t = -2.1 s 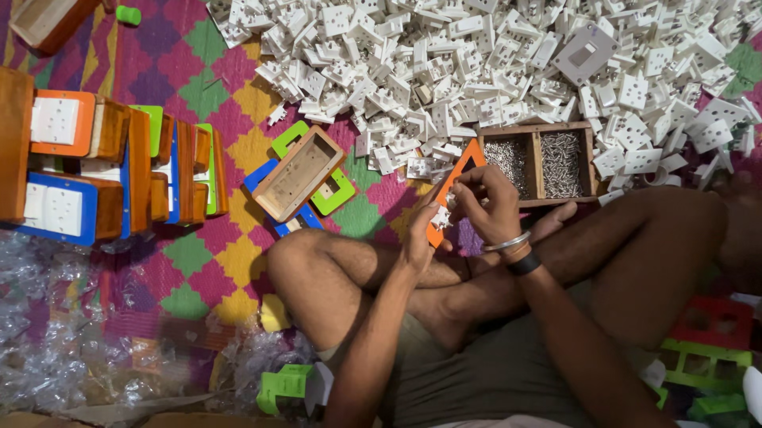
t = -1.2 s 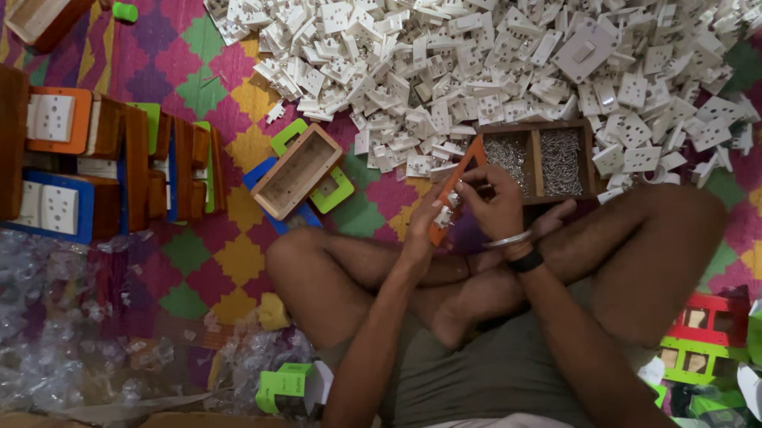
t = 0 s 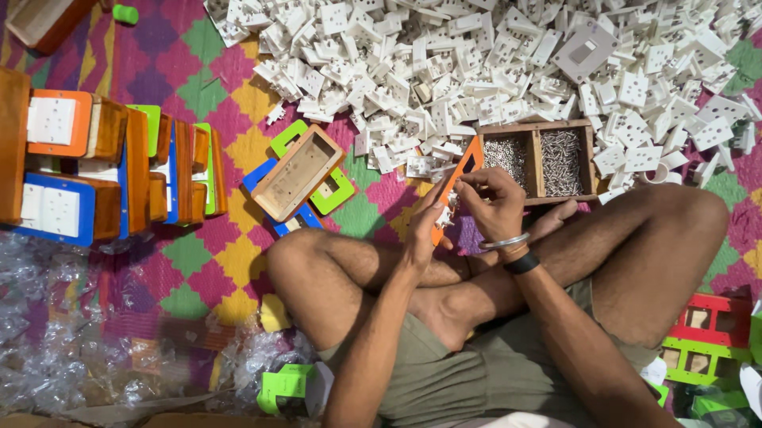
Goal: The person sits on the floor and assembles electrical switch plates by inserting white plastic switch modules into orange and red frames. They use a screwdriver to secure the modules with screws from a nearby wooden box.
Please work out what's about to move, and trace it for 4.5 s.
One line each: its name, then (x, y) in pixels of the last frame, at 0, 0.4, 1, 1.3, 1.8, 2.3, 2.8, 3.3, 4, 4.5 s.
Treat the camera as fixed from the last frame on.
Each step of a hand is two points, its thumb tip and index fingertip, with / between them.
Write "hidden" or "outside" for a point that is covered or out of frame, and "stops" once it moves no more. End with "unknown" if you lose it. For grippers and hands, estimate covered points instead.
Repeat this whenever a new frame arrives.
orange switch plate frame: (455, 190) (446, 165) (429, 176) (425, 188) (448, 195) (438, 207) (453, 207) (447, 212) (442, 214) (436, 214)
left hand: (435, 202)/(445, 175) (427, 178)/(438, 149) (407, 190)/(422, 164) (401, 200)/(414, 184) (427, 204)/(441, 191) (420, 218)/(430, 195) (435, 219)/(446, 196) (429, 226)/(438, 201) (425, 226)/(437, 201) (419, 227)/(431, 202)
right hand: (461, 181)/(465, 176) (452, 156)/(459, 150) (432, 170)/(438, 166) (485, 185)/(487, 177) (495, 193)/(491, 190) (453, 202)/(454, 196) (464, 201)/(460, 196) (458, 204)/(457, 200) (454, 194)/(457, 195) (443, 202)/(449, 205)

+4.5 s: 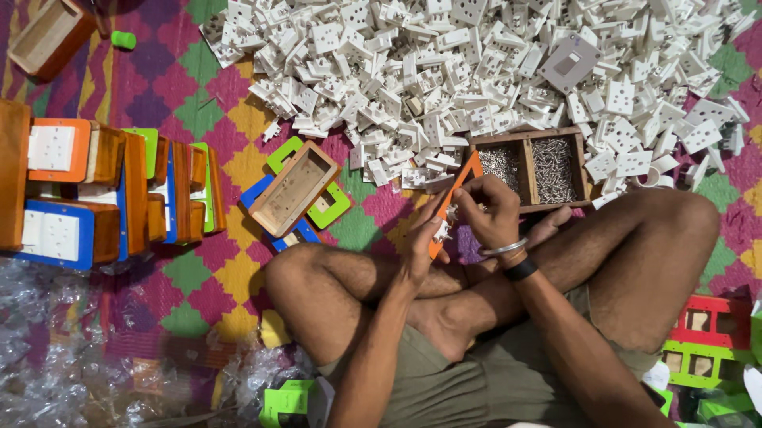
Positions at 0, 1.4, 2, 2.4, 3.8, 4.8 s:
left hand: (434, 219)/(446, 191) (444, 225)/(452, 195) (444, 229)/(455, 199) (447, 227)/(458, 198) (406, 206)/(437, 198) (408, 205)/(428, 197)
right hand: (459, 191)/(466, 193) (467, 196)/(474, 195) (470, 197)/(476, 195) (474, 200)/(483, 195) (496, 193)/(498, 187) (465, 203)/(460, 204)

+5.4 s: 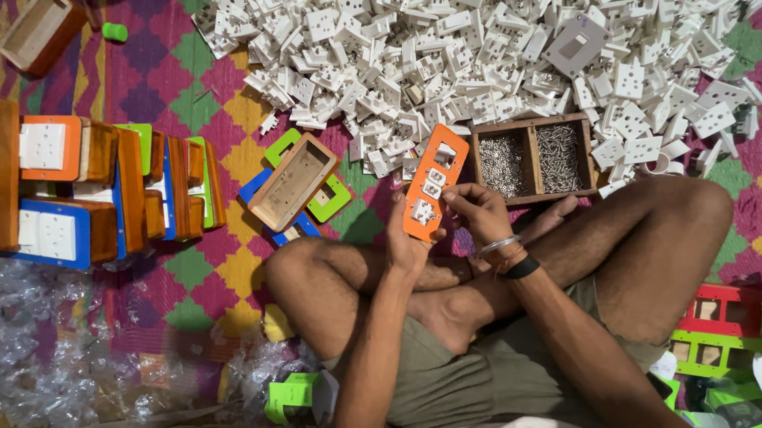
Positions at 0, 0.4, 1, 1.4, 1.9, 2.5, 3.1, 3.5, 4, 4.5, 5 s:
orange switch plate frame: (435, 183) (430, 184) (429, 187) (430, 186) (430, 187) (429, 189) (408, 183) (413, 183) stops
left hand: (395, 195)/(424, 188) (390, 198)/(421, 189) (391, 199)/(421, 190) (390, 199)/(421, 191) (390, 200)/(424, 194) (388, 201)/(419, 189) (371, 198)/(402, 184) (373, 201)/(403, 186) stops
right hand: (450, 195)/(447, 197) (443, 198)/(447, 195) (444, 202)/(444, 197) (444, 202)/(444, 197) (436, 204)/(448, 201) (433, 207)/(447, 202) (428, 215)/(428, 203) (432, 223)/(432, 196) (429, 223)/(430, 196) (432, 219)/(431, 202) (434, 218)/(432, 192)

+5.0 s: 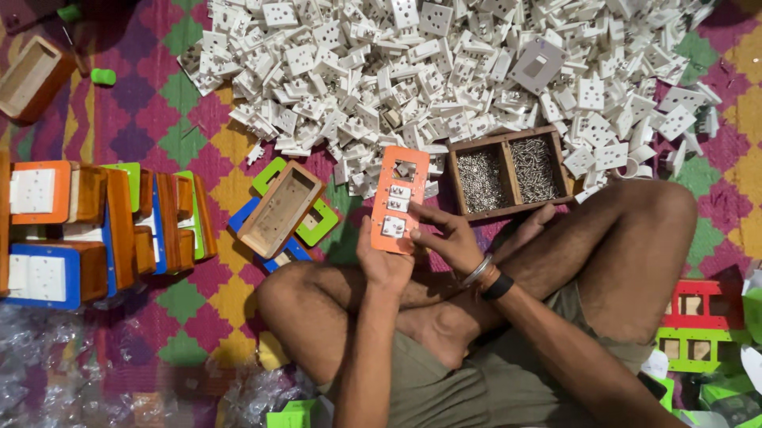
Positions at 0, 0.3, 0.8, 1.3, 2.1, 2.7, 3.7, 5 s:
orange switch plate frame: (399, 200) (385, 198) (402, 203) (429, 205) (429, 208) (427, 209) (430, 211) (413, 201)
left hand: (363, 222)/(389, 204) (351, 217)/(374, 201) (370, 217)/(396, 206) (398, 217)/(412, 205) (402, 219)/(415, 209) (400, 219)/(412, 208) (404, 224)/(415, 211) (419, 231)/(384, 190)
right hand: (418, 235)/(414, 210) (446, 201)/(449, 196) (472, 195)/(469, 194) (439, 209)/(438, 201) (435, 211)/(430, 206) (428, 212)/(430, 204) (430, 209)/(443, 201) (496, 126)/(499, 119)

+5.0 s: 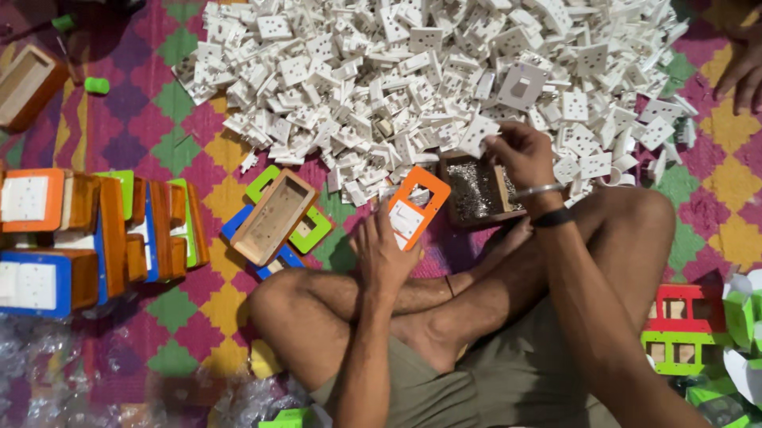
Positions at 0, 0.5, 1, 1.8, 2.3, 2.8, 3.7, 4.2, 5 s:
orange switch plate frame: (412, 209) (427, 226) (417, 221) (431, 227) (426, 228) (421, 225) (405, 217) (408, 218) (410, 221)
white socket module: (479, 136) (443, 214) (430, 208) (441, 216) (438, 214) (433, 212) (414, 203) (419, 205) (419, 206)
left hand: (417, 238)/(384, 199) (417, 248)/(402, 204) (418, 250)/(391, 206) (423, 259)/(403, 209) (421, 258)/(400, 208) (417, 253)/(397, 206) (408, 242)/(375, 205) (409, 244)/(380, 206) (407, 248)/(382, 209)
right hand: (490, 139)/(492, 132) (456, 213)/(446, 190) (513, 180)/(517, 171) (499, 196)/(504, 202) (465, 201)/(461, 188) (452, 221)/(451, 217) (458, 224)/(457, 217) (448, 241)/(453, 247) (449, 222)/(447, 219)

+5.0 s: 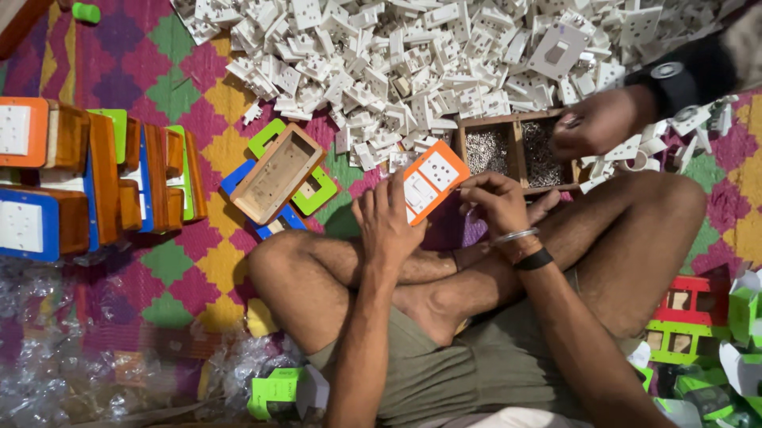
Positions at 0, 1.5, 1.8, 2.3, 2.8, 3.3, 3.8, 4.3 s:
orange switch plate frame: (426, 185) (429, 180) (440, 186) (437, 186) (421, 178) (423, 181) (444, 192) (441, 192)
white socket module: (438, 170) (441, 166) (454, 172) (449, 173) (432, 164) (435, 167) (460, 181) (457, 181)
left hand: (421, 214)/(399, 170) (428, 209)/(401, 166) (438, 209)/(413, 167) (437, 210)/(409, 170) (421, 206)/(390, 166) (424, 206)/(396, 167) (432, 213)/(420, 172) (432, 211)/(420, 170)
right hand: (467, 190)/(465, 187) (530, 141)/(537, 134) (527, 150)/(535, 150) (551, 132)/(551, 128) (514, 148)/(513, 140) (483, 159)/(485, 153) (470, 169)/(469, 166) (460, 173)/(466, 166)

